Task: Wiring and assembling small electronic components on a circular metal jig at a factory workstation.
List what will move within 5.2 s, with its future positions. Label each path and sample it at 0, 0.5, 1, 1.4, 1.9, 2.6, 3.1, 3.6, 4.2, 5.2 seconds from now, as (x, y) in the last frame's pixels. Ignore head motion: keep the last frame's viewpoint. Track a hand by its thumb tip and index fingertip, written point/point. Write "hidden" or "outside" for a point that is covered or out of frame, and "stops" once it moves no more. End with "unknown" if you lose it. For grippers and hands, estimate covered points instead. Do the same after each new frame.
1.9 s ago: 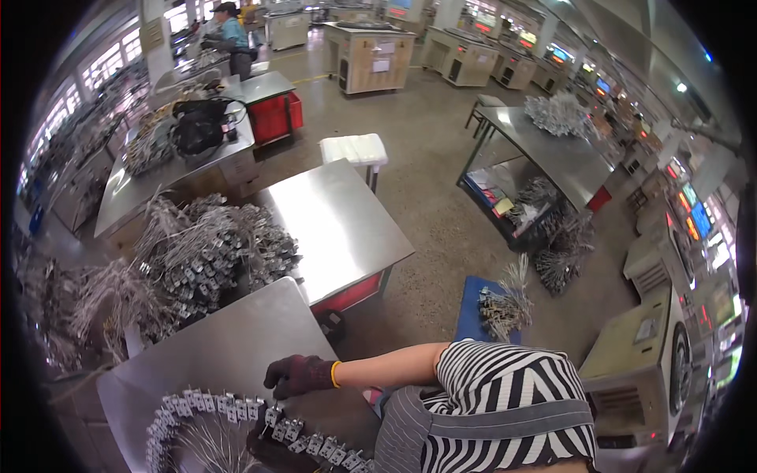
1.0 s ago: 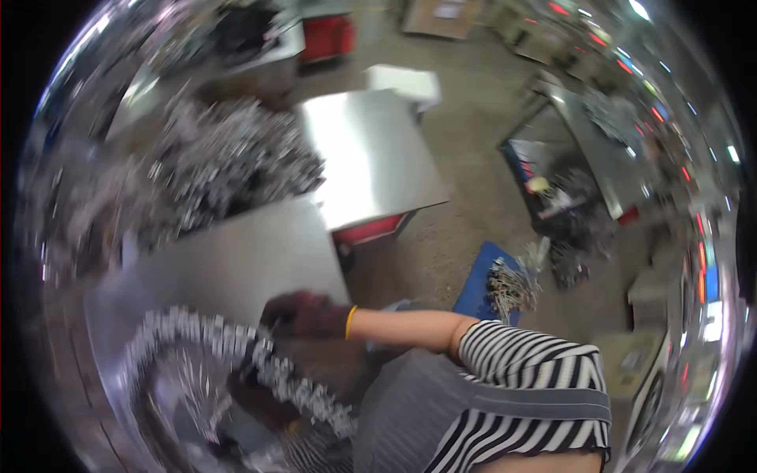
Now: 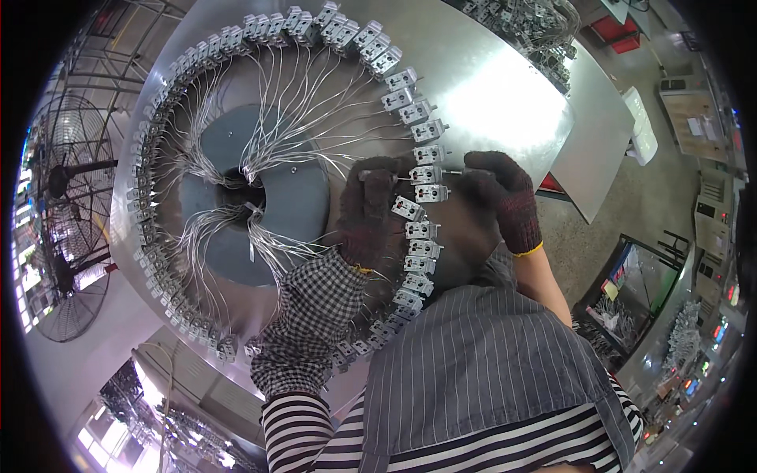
thin-shaft screwdriver with gray handle: (381, 177) hidden hidden hidden hidden hidden (416, 160) (408, 173) (403, 179) (403, 180)
gray-handled adjusting driver: (471, 171) hidden hidden hidden hidden hidden (498, 160) (491, 179) (486, 188) (487, 186)
left hand: (344, 212)/(381, 164) (420, 172)/(434, 150) unknown
right hand: (475, 181)/(470, 162) (527, 162)/(524, 142) (624, 207)/(616, 189) (619, 214)/(613, 193) (614, 206)/(606, 183) (612, 201)/(606, 181) (505, 168)/(505, 153) (492, 185)/(487, 168) (491, 193)/(485, 180) (489, 192)/(484, 177)

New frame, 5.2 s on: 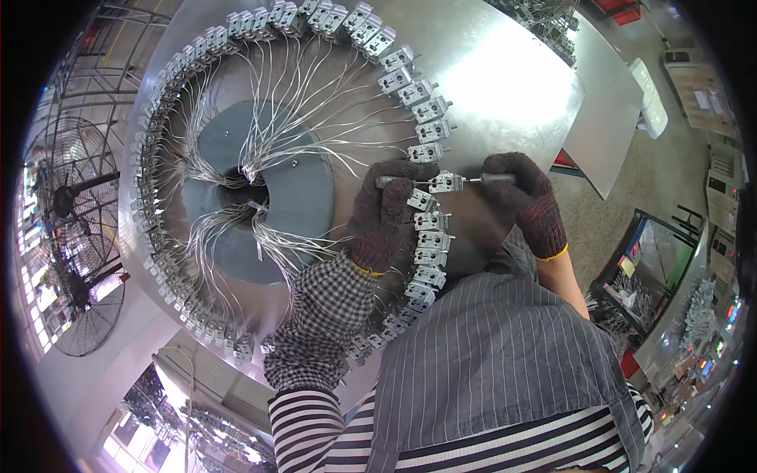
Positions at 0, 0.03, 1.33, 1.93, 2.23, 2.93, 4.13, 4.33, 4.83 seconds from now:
thin-shaft screwdriver with gray handle: (396, 181) (396, 181) (395, 182) (398, 185) (397, 184) (396, 199) (385, 194) (387, 187) (385, 187)
gray-handled adjusting driver: (494, 179) (494, 178) (489, 183) (493, 180) (492, 178) (492, 192) (493, 190) (491, 205) (475, 209)
left hand: (402, 178)/(418, 170) (404, 179)/(418, 170) (402, 181)/(409, 172) (406, 185)/(415, 174) (407, 184)/(418, 174) (406, 198)/(416, 190) (387, 192)/(398, 183) (390, 186)/(399, 177) (380, 181)/(393, 180)
right hand: (497, 186)/(491, 169) (497, 186)/(490, 168) (497, 193)/(492, 170) (496, 186)/(489, 168) (495, 181)/(488, 162) (491, 199)/(487, 181) (495, 198)/(490, 178) (494, 212)/(490, 194) (473, 215)/(471, 198)

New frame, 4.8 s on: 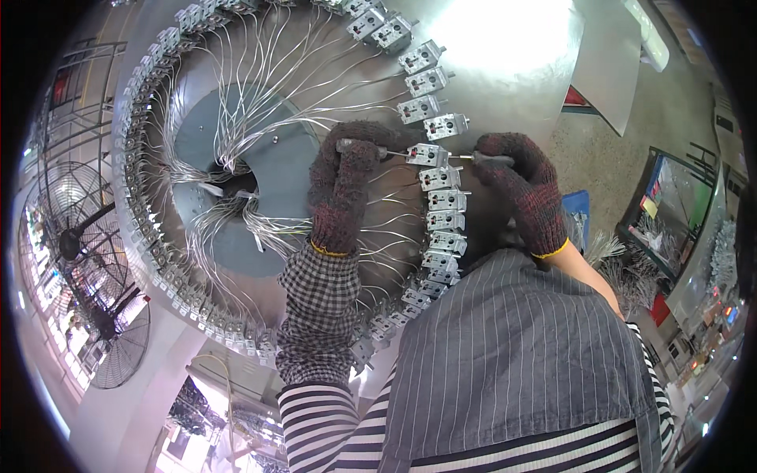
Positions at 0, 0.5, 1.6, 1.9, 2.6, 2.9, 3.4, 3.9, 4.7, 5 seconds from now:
bundle of metal thermostats with silver wires: (298, 73) (298, 73) (298, 73) (298, 73) (298, 73) (298, 73) (298, 73) (298, 73) (298, 73) (341, 94)
bundle of metal thermostats with silver wires: (367, 242) (367, 242) (367, 242) (367, 242) (367, 242) (367, 242) (367, 242) (367, 242) (367, 242) (372, 286)
left hand: (353, 141)/(375, 138) (350, 141)/(368, 135) (353, 139)/(364, 130) (348, 134)/(363, 125) (357, 137)/(370, 130) (355, 135)/(365, 125) (353, 134)/(361, 124) (382, 96)/(396, 92) (275, 345)/(137, 311) (274, 369)/(232, 369)
right hand: (489, 167)/(483, 145) (478, 168)/(477, 146) (473, 170)/(467, 155) (474, 169)/(470, 150) (472, 167)/(471, 145) (470, 169)/(468, 152) (472, 171)/(471, 150) (525, 148)/(528, 126) outside (178, 338)/(95, 322)

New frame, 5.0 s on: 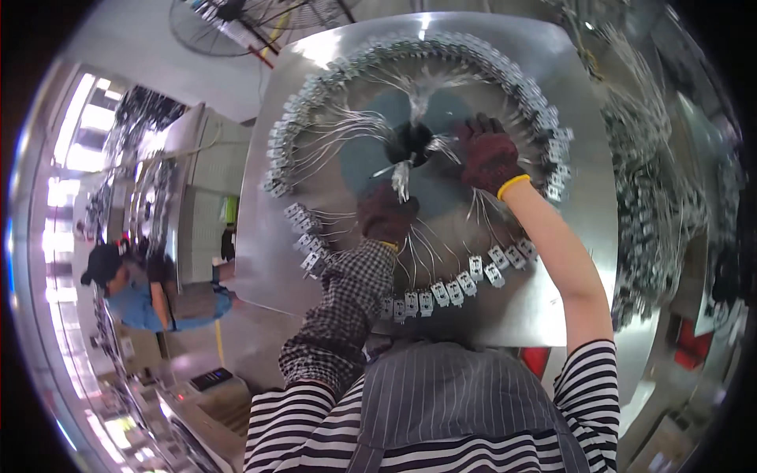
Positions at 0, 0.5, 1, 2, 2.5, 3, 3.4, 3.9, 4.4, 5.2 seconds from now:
bundle of metal thermostats with silver wires: (497, 195) (505, 189) (494, 113) (480, 116) stops
bundle of metal thermostats with silver wires: (378, 248) (337, 235) (312, 130) (424, 120) (312, 151) stops
bundle of metal thermostats with silver wires: hidden hidden hidden (683, 309) (679, 336) (698, 361) (436, 311) (393, 244) (370, 245) (425, 285)
left hand: (416, 198)/(397, 171) (359, 173)/(357, 158) (319, 124)/(325, 113) (626, 172)/(627, 167) (640, 280)/(636, 275) unknown
right hand: (448, 157)/(457, 115) (436, 152)/(448, 143) (376, 110)/(387, 104) (695, 302)/(703, 307) (696, 349)/(695, 345) (710, 362)/(716, 357) (398, 300)/(383, 263) (371, 174)/(376, 163) (337, 293)/(340, 261) (417, 327)/(413, 304)

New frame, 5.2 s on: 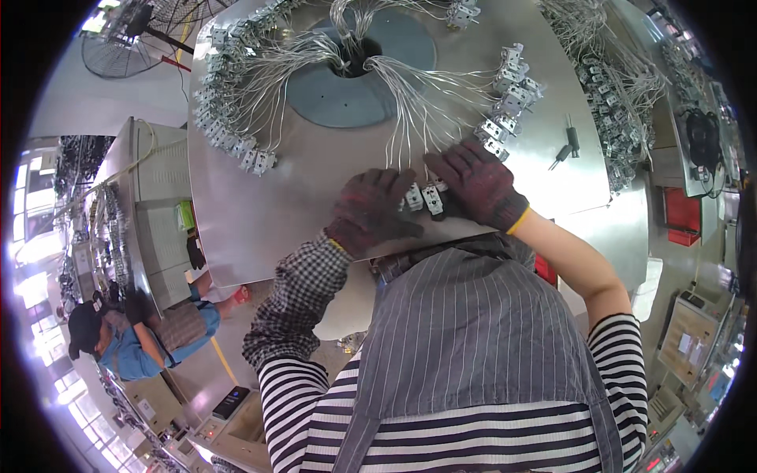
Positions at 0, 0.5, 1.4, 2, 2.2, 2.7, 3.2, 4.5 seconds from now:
bundle of metal thermostats with silver wires: (438, 130) (430, 127) (411, 133) (391, 138) (380, 137) (363, 148) (342, 151) (363, 135)
left hand: (416, 220)/(410, 176) (418, 229)/(405, 196) (449, 228)/(429, 196) (440, 228)/(409, 195) (421, 243)/(403, 200) (537, 189)/(502, 154) (501, 224)/(483, 186) (597, 163)/(601, 150)
right hand: (444, 192)/(431, 157) (444, 205)/(433, 186) (489, 197)/(470, 165) (452, 195)/(438, 181) (453, 203)/(434, 175) (550, 177)/(531, 133) (504, 213)/(499, 187) (673, 165)/(674, 163)

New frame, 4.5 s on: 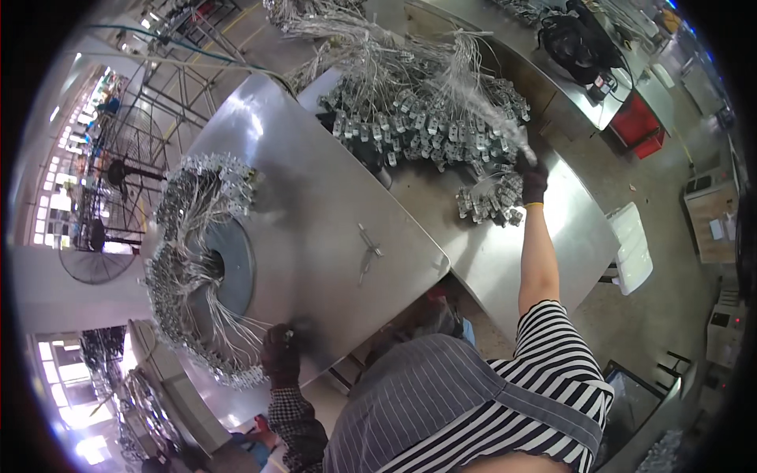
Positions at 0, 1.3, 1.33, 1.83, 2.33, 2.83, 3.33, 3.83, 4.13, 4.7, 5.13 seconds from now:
bundle of metal thermostats with silver wires: (234, 337) (238, 341) (239, 340) (240, 337) (247, 353) (247, 353) (247, 353) (238, 355) stops
bundle of metal thermostats with silver wires: (499, 160) (499, 147) (500, 145) (507, 144) (497, 224) (226, 360) (200, 337) (219, 330) (224, 340) (217, 343) (224, 330)
left hand: (291, 339)/(284, 330) (301, 325)/(290, 319) (302, 323)/(290, 316) (300, 317)/(288, 309) (385, 285)/(353, 236) (220, 340)/(216, 329) (198, 334)/(189, 331) (241, 395)/(239, 382) (249, 398)/(245, 387) (251, 378)/(232, 370) (263, 380)/(241, 372)
right hand: (517, 155)/(521, 147) (515, 127)/(515, 126) (515, 126)/(516, 126) (532, 133)/(529, 130) (532, 208)/(540, 199) (180, 368)/(173, 354) (161, 339)/(160, 328) (183, 324)/(187, 311) (192, 335)/(187, 317) (241, 372)/(229, 362) (268, 366)/(249, 357)

